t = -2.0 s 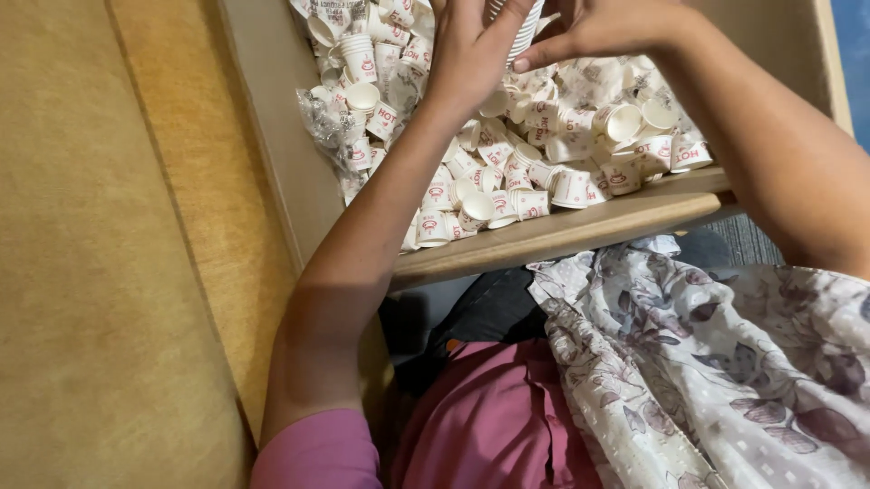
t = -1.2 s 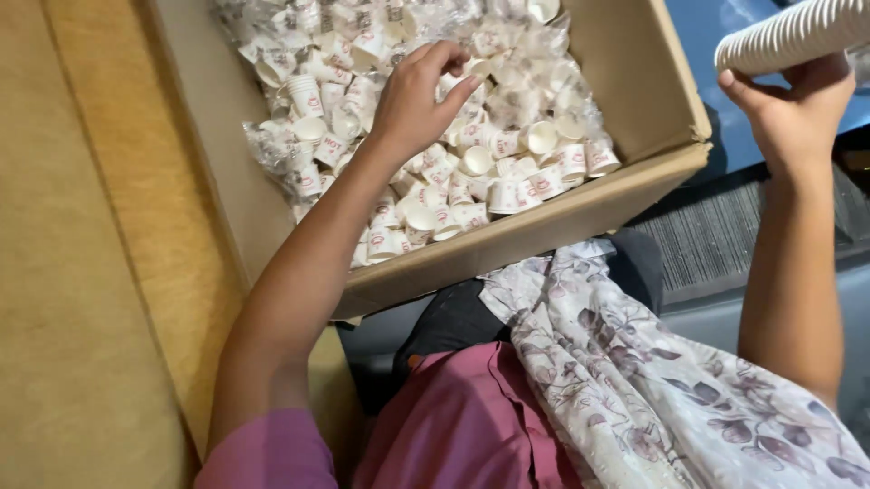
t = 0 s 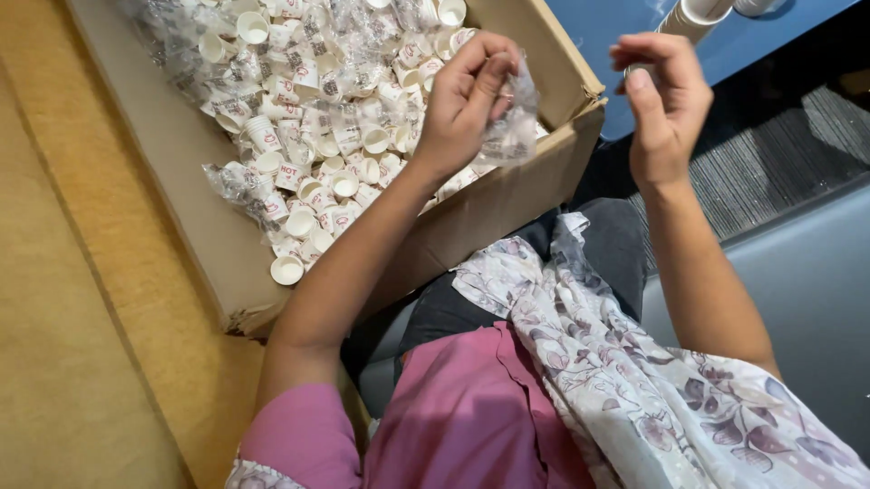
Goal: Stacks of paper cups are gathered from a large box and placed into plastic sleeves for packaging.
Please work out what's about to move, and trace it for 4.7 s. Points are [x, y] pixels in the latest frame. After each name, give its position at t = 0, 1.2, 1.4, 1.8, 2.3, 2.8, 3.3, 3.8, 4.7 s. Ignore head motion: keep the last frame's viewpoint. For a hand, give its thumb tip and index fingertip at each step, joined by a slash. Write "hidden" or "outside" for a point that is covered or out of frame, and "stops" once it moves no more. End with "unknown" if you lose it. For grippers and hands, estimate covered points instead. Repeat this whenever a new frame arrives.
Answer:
stack of white paper cups: [693, 16] [693, 16] [693, 16] [693, 16] [740, 91] [721, 236] [558, 223] [372, 105] [380, 123]
clear plastic sleeve: [510, 122] [728, 165] [748, 125] [808, 45] [749, 88] [727, 235] [555, 206] [359, 91] [370, 100]
left hand: [501, 60]/[515, 68] [731, 42]/[722, 48] [751, 9]/[743, 12] [708, 18]/[693, 27] [661, 69]/[657, 77] [698, 119]/[693, 101] [483, 77]/[482, 78] [307, 39]/[331, 28] [350, 31]/[368, 49]
right hand: [642, 77]/[635, 49] [785, 57]/[800, 49] [826, 28]/[841, 15] [765, 62]/[764, 48] [704, 119]/[709, 110] [713, 129]/[679, 116] [571, 101]/[565, 100] outside outside

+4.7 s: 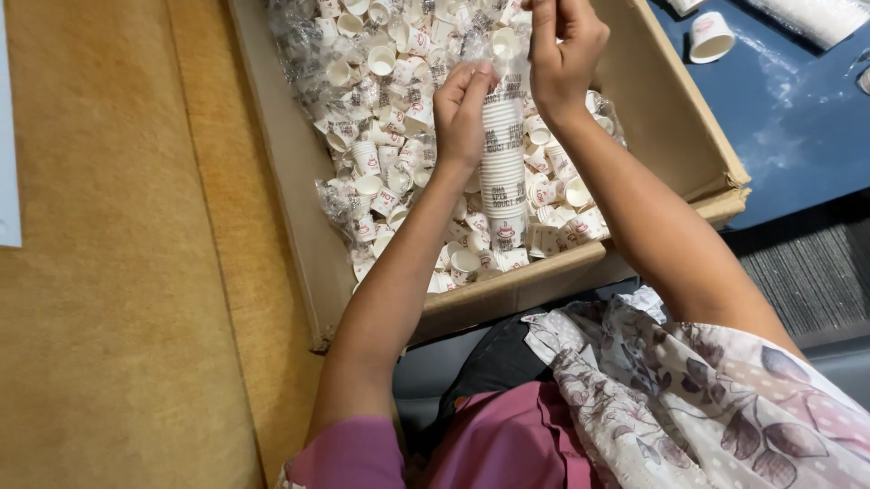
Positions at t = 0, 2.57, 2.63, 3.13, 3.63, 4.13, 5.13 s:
stack of white paper cups: [504, 166] hidden [853, 89] [847, 73] [847, 73] hidden hidden
clear plastic sleeve: [504, 143] hidden [853, 89] [847, 73] [847, 73] hidden hidden
left hand: [486, 67]/[498, 87] [412, 61]/[435, 58] [414, 62]/[435, 61] [424, 61]/[448, 62] [407, 83]/[437, 97] [469, 99]/[464, 116] [450, 109]/[451, 106]

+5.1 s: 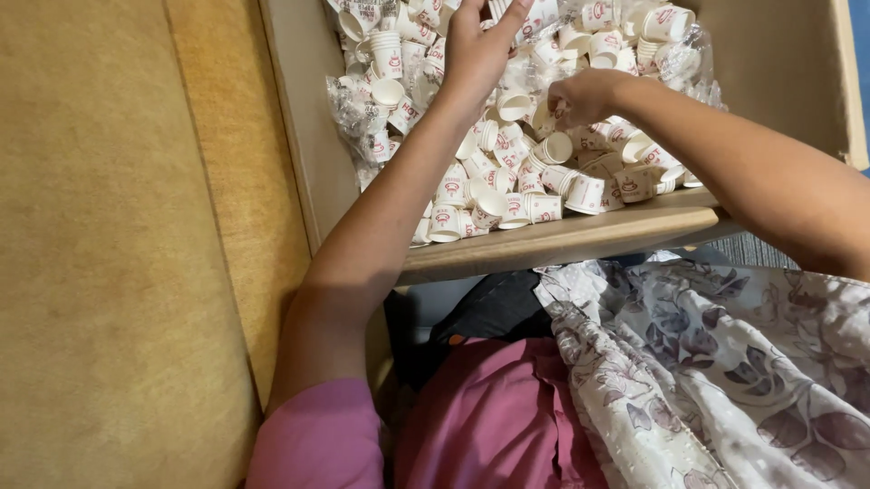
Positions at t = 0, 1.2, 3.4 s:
stack of white paper cups: [527, 16] [517, 15] [540, 41]
left hand: outside outside outside/[549, 16]
right hand: [548, 121]/[552, 103] [559, 108]/[560, 80] [600, 60]/[611, 47]

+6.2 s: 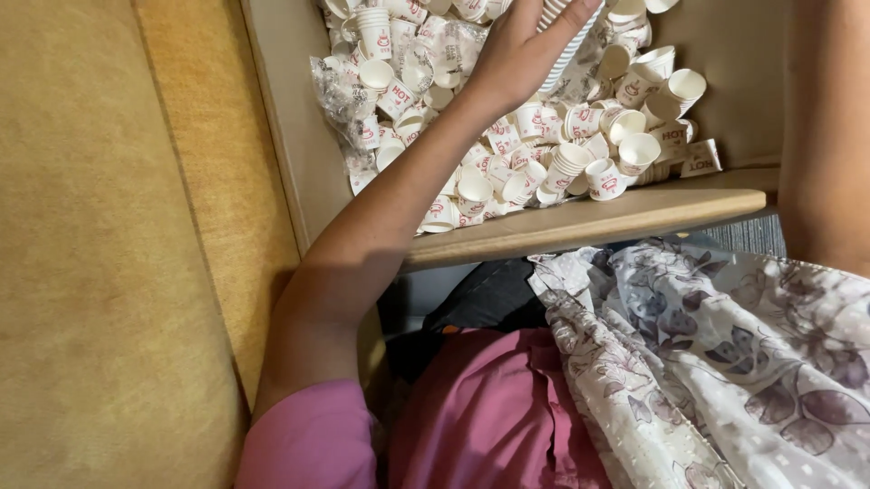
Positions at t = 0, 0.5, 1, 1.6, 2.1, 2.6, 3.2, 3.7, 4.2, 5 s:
stack of white paper cups: [564, 38] [560, 40] [555, 30] [564, 31] [565, 26] [561, 33] [561, 28] [570, 11] [558, 27] hidden
left hand: [588, 1]/outside [596, 18]/outside outside outside [583, 8]/outside outside outside [577, 6]/outside outside outside

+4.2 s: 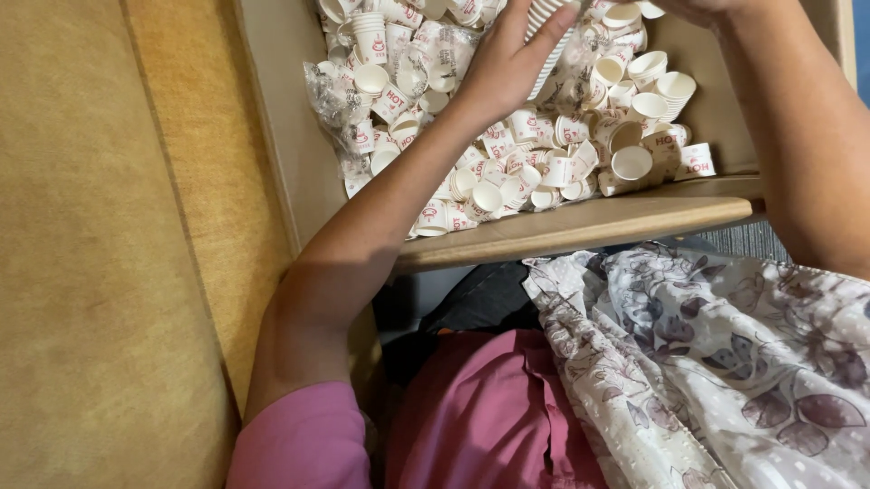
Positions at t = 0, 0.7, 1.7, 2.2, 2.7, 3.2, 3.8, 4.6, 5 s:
stack of white paper cups: [549, 38] hidden outside outside outside outside stops
clear plastic sleeve: hidden hidden hidden hidden hidden [705, 73] [662, 118] [853, 55] outside
left hand: [566, 10]/outside outside [578, 9]/outside [575, 8]/[564, 2] outside [631, 66]/[681, 3] [667, 62]/[709, 44] [799, 20]/outside outside

